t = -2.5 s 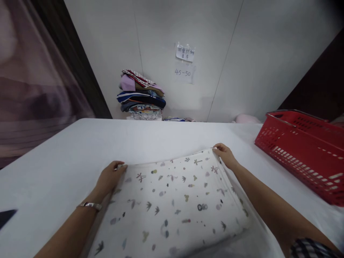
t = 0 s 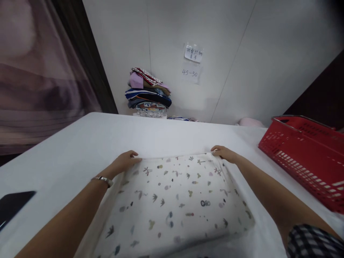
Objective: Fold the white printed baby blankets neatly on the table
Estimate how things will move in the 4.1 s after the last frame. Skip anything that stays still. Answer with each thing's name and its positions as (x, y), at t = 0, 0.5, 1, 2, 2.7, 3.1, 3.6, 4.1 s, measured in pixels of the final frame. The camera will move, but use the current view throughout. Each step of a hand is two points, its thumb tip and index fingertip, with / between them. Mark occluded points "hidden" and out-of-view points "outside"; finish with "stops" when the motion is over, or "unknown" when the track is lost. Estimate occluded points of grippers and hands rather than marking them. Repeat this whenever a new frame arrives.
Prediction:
white printed baby blanket: (177, 201) (177, 204) (178, 208) (196, 247) (182, 188) stops
left hand: (141, 158)/(138, 157) (142, 160)/(136, 165) (130, 154)/(125, 158) (122, 138)/(114, 143) (149, 151)/(144, 154) (167, 159)/(163, 147) (164, 161)/(159, 149) (154, 182)/(152, 169)
right hand: (213, 155)/(211, 153) (214, 156)/(211, 154) (226, 150)/(222, 146) (256, 138)/(248, 128) (214, 148)/(211, 146) (193, 158)/(190, 147) (198, 163)/(197, 152) (219, 172)/(218, 161)

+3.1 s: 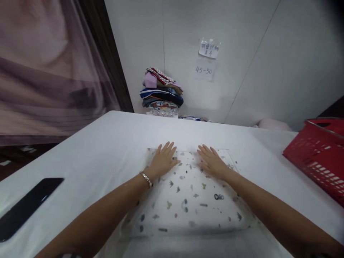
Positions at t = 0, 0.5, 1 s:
left hand: (176, 159)/(173, 147) (172, 161)/(168, 148) (162, 181)/(161, 167)
right hand: (203, 161)/(200, 149) (208, 167)/(208, 154) (232, 178)/(231, 166)

